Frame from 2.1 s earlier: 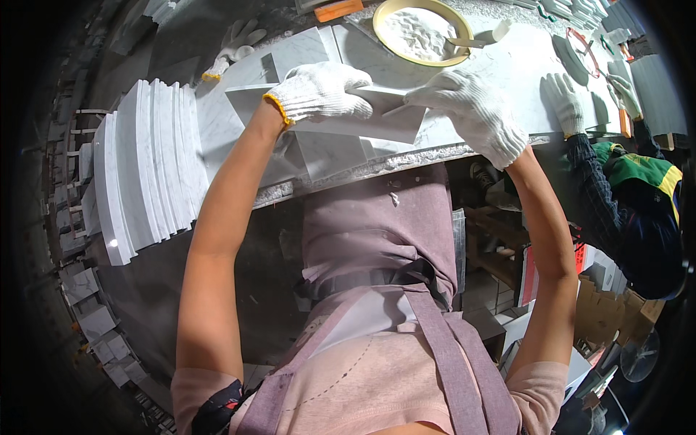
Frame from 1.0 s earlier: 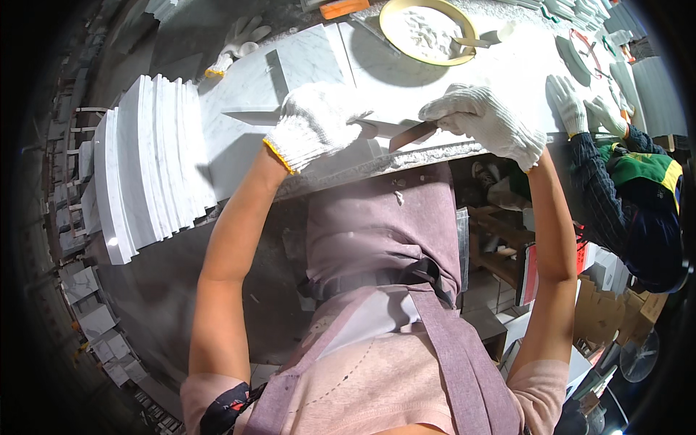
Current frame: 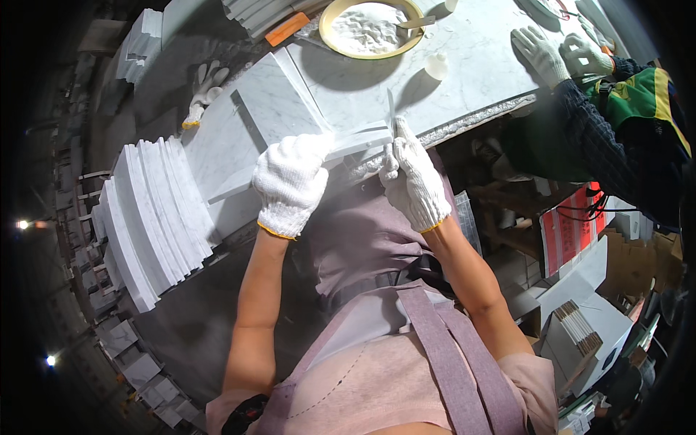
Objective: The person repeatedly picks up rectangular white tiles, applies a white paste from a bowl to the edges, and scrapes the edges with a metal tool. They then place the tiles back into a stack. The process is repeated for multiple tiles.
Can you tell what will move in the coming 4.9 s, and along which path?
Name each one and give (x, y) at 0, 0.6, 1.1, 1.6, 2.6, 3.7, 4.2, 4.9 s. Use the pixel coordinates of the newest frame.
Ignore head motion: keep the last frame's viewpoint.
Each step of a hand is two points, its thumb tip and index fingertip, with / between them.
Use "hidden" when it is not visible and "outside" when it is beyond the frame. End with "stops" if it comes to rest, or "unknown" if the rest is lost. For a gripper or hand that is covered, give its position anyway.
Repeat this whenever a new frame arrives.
rectangular white marble tile: (310, 159) (324, 166) (326, 163) (338, 191) (369, 189) (378, 189) (367, 174) (347, 159)
flat metal scraper blade: (391, 114) (432, 164) (377, 192) (338, 180) (390, 220) (439, 133) (394, 77) (371, 43)
left hand: (309, 169)/(327, 137) (356, 180)/(350, 147) (316, 178)/(285, 148) (330, 214)/(315, 211) (341, 191)/(336, 169) (338, 178)/(345, 178) (325, 156)/(329, 148) (307, 143)/(309, 139)
right hand: (401, 142)/(386, 122) (422, 182)/(418, 173) (377, 208)/(374, 196) (346, 198)/(341, 195) (406, 218)/(398, 212) (439, 147)/(435, 147) (408, 98)/(411, 81) (379, 46)/(378, 40)

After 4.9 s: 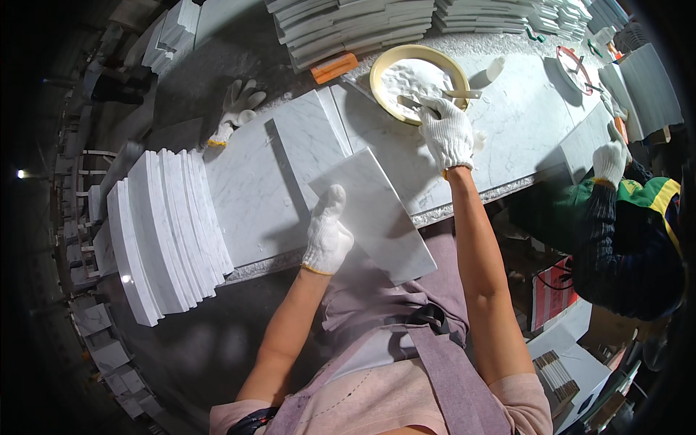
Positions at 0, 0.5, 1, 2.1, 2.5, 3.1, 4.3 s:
flat metal scraper blade: (416, 104) (410, 133) (403, 150) (402, 145) (429, 115) (418, 114) (418, 114)
small translucent glue bottle: (477, 140) (477, 140) (477, 140) (477, 140) (477, 140) (477, 140) (423, 163)
left hand: (339, 192)/(339, 187) (335, 186)/(341, 178) (337, 187)/(349, 175) (340, 186)/(349, 177) (341, 183)/(348, 177) (344, 182)/(346, 175) (350, 174)/(364, 170)
right hand: (423, 109)/(423, 101) (433, 142)/(430, 133) (426, 161)/(424, 144) (431, 158)/(427, 140) (444, 129)/(441, 118) (458, 161)/(465, 151) (430, 167)/(430, 143)

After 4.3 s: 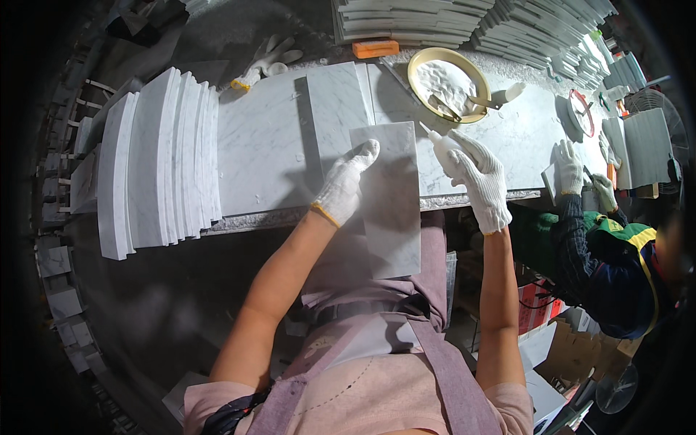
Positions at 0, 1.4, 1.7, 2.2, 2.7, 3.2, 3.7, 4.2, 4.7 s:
rectangular white marble tile: (388, 198) (388, 197) (387, 197) (387, 198) (386, 197) (386, 198) (385, 199) (378, 197) (386, 143)
small translucent glue bottle: (445, 148) (439, 142) (440, 141) (442, 142) (495, 162) (492, 149) stops
left hand: (374, 142)/(384, 144) (369, 148)/(375, 144) (368, 148)/(374, 144) (370, 149)/(375, 145) (367, 148)/(373, 143) (367, 148)/(372, 146) (364, 145)/(368, 142) (350, 136)/(357, 128) (388, 117)/(397, 106)
right hand: (451, 152)/(452, 134) (444, 140)/(444, 129) (444, 140)/(445, 129) (448, 142)/(448, 131) (493, 164)/(491, 151) (483, 152)/(499, 145) (427, 236)/(428, 222) (404, 226)/(394, 234) (404, 183)/(392, 177)

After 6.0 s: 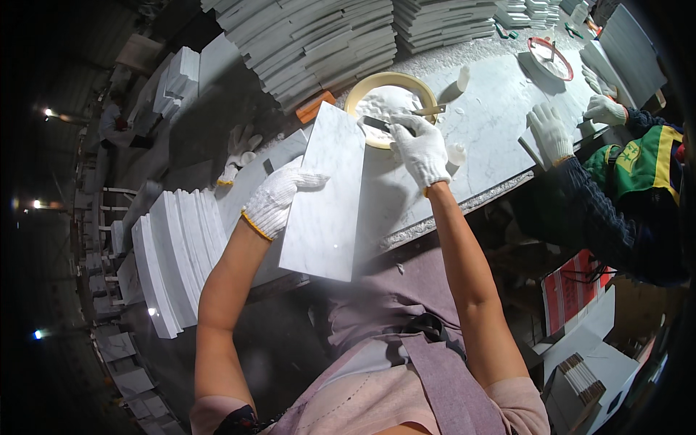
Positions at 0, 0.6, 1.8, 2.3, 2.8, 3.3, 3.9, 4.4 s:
rectangular white marble tile: (326, 194) (320, 190) (319, 226) (321, 225) (319, 232) stops
flat metal scraper blade: (381, 125) (401, 136) (442, 223) (422, 214) (372, 236) (416, 245) (425, 210) (384, 192)
left hand: (324, 178)/(335, 159) (326, 193)/(324, 167) (304, 237)/(316, 211) (294, 211)/(285, 198) (372, 242)/(370, 235) (363, 236)/(352, 217) (371, 230)/(356, 194) (375, 230)/(351, 191)
right hand: (399, 126)/(399, 120) (413, 143)/(415, 132) (446, 245)/(435, 233) (426, 233)/(417, 231) (387, 263)/(387, 241) (421, 262)/(420, 255) (436, 227)/(436, 211) (411, 195)/(399, 183)

